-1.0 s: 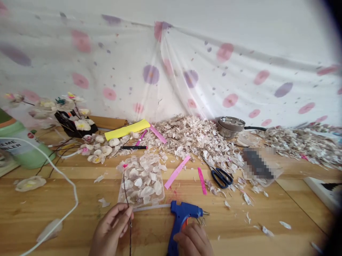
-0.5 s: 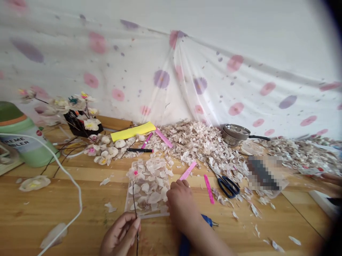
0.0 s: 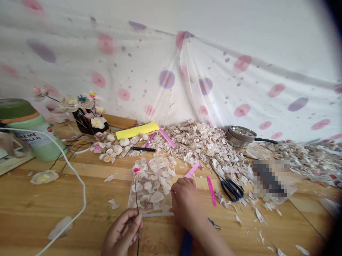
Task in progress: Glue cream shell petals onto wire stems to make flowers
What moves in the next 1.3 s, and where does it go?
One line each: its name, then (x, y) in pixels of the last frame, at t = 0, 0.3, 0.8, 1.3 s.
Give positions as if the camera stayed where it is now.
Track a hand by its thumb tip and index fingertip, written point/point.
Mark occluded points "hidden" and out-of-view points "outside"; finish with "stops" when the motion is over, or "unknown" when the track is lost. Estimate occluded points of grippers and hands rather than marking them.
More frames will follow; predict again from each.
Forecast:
wire stem with shell flower: (137, 201) (147, 196) (157, 198) (168, 200)
cream shell petal: hidden (178, 193) (175, 215) (188, 208)
left hand: (141, 214)/(142, 218) (147, 211)/(147, 206) unknown
right hand: (175, 193)/(171, 199) (181, 191)/(180, 194) (178, 210)/(178, 216) (185, 213)/(187, 218)

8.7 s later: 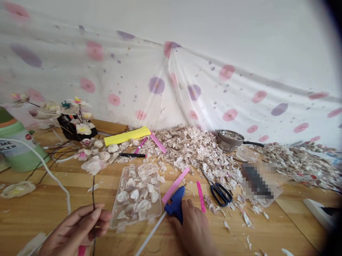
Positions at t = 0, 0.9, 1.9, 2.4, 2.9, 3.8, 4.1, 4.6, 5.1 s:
wire stem with shell flower: (94, 197) (98, 199) (98, 201) (98, 200) (112, 199) (139, 196) (147, 198) (149, 201) (148, 202)
blue hot glue gun: (176, 204) (176, 205) (173, 229) stops
cream shell petal: hidden hidden hidden hidden hidden (147, 197) (154, 181) stops
right hand: (177, 215)/(179, 207) (180, 214)/(182, 207) (141, 180)/(142, 182) (143, 181)/(141, 183) (145, 183)/(143, 186) (147, 196)/(146, 202) (158, 184)/(157, 191) (159, 182)/(158, 190) (159, 181)/(158, 190)

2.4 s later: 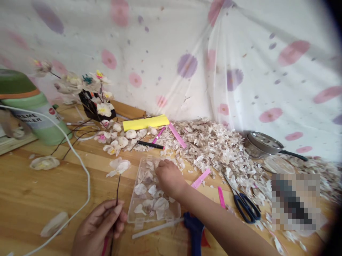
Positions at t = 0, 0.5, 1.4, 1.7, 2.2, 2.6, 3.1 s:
wire stem with shell flower: (118, 195) (133, 197) (163, 202) (171, 206) (173, 210) stops
cream shell petal: hidden hidden (178, 211) (184, 191) (183, 188) stops
right hand: (161, 177)/(159, 178) (163, 180)/(160, 182) (178, 212)/(176, 219) (188, 195)/(188, 206) (187, 191)/(188, 202) (189, 190)/(188, 202) (187, 191)/(185, 196)

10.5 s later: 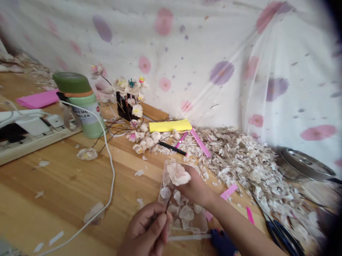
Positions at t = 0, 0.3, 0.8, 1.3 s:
wire stem with shell flower: hidden (164, 191) (218, 225) (246, 251)
cream shell petal: hidden (199, 186) outside outside
right hand: (173, 178)/(171, 183) (201, 189)/(200, 198) outside outside

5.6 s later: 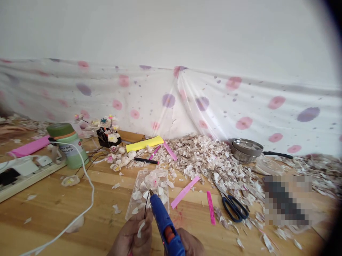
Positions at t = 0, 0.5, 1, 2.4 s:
wire stem with shell flower: (146, 203) (143, 200) (140, 196) (168, 201)
cream shell petal: (141, 228) (140, 224) (146, 212) (175, 198)
left hand: (145, 220)/(140, 231) (140, 217)/(138, 226) (142, 207)/(145, 209) (169, 209)/(168, 218)

